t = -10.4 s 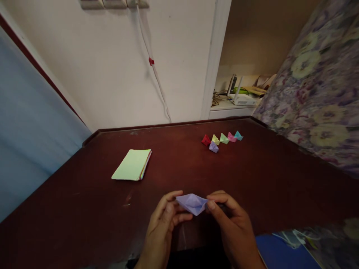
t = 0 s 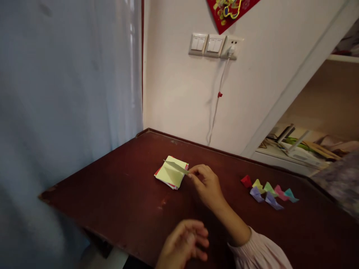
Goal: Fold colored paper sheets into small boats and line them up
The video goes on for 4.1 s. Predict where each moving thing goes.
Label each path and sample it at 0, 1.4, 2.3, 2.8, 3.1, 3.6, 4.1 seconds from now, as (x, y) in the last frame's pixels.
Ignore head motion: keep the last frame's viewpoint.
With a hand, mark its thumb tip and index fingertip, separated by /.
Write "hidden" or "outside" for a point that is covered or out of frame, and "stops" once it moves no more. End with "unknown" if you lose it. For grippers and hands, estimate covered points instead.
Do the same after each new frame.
light green paper sheet: (176, 167) (246, 233) (249, 256) (234, 232) (245, 237) (236, 235) (244, 237)
right hand: (192, 174)/(188, 177) (262, 241)/(255, 228) (262, 244)/(258, 251) (267, 246)/(249, 223) (251, 241)/(248, 222) (265, 251)/(258, 225) outside/(251, 264)

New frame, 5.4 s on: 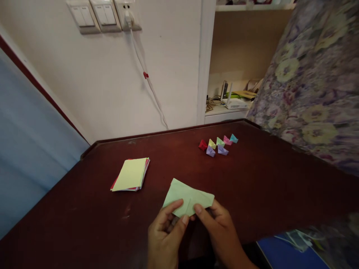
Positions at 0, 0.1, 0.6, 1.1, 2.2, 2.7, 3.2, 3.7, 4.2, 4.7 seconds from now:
light green paper sheet: (189, 200) (193, 195) (192, 198) (188, 207) (186, 203) (190, 201) (191, 202) (190, 211) stops
left hand: (185, 213)/(179, 200) (184, 214)/(177, 200) (192, 228)/(195, 208) (183, 207)/(178, 197) (183, 215)/(182, 198) (192, 217)/(192, 198) (192, 216)/(172, 184) (183, 209)/(178, 198) (183, 211)/(174, 204) (179, 216)/(175, 214)
right hand: (195, 203)/(190, 199) (198, 199)/(194, 196) (197, 208)/(194, 213) (191, 218)/(193, 193) (197, 222)/(185, 223) (197, 205)/(202, 195) (195, 207)/(199, 184) (196, 213)/(194, 200) (197, 211)/(193, 208) (197, 212)/(192, 207)

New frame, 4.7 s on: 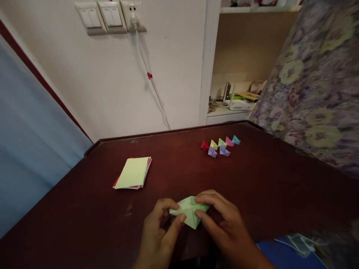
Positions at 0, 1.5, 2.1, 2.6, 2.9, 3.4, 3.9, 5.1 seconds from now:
light green paper sheet: (191, 210) (192, 221) (192, 213) (192, 215) (193, 219) (196, 220) (196, 217) (199, 214)
left hand: (181, 215)/(177, 213) (190, 226)/(195, 225) (186, 214)/(187, 219) (180, 217)/(189, 216) (181, 225)/(187, 219) (188, 219)/(180, 193) (196, 215)/(180, 192) (184, 219)/(191, 203)
right hand: (199, 211)/(194, 206) (197, 219)/(195, 227) (200, 212)/(198, 207) (205, 216)/(200, 221) (205, 213)/(201, 220) (199, 220)/(199, 213) (197, 215)/(203, 226) (201, 212)/(204, 223)

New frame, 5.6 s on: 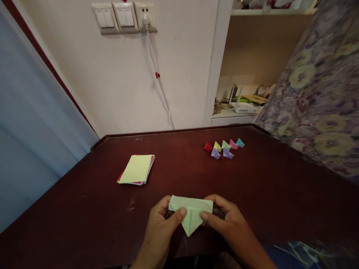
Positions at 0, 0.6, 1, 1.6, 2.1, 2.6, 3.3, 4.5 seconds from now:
light green paper sheet: (191, 213) (193, 220) (194, 224) (193, 225) (197, 220) (193, 220) (196, 220) (200, 233)
left hand: (187, 206)/(185, 206) (180, 214)/(182, 210) (186, 217)/(177, 217) (190, 218)/(194, 228) (188, 214)/(193, 222) (189, 211)/(190, 224) (193, 214)/(193, 224) (197, 222)/(195, 235)
right hand: (199, 213)/(200, 212) (208, 216)/(201, 219) (204, 214)/(206, 216) (198, 217)/(198, 228) (208, 207)/(208, 219) (205, 210)/(203, 206) (205, 212)/(202, 208) (203, 213)/(211, 214)

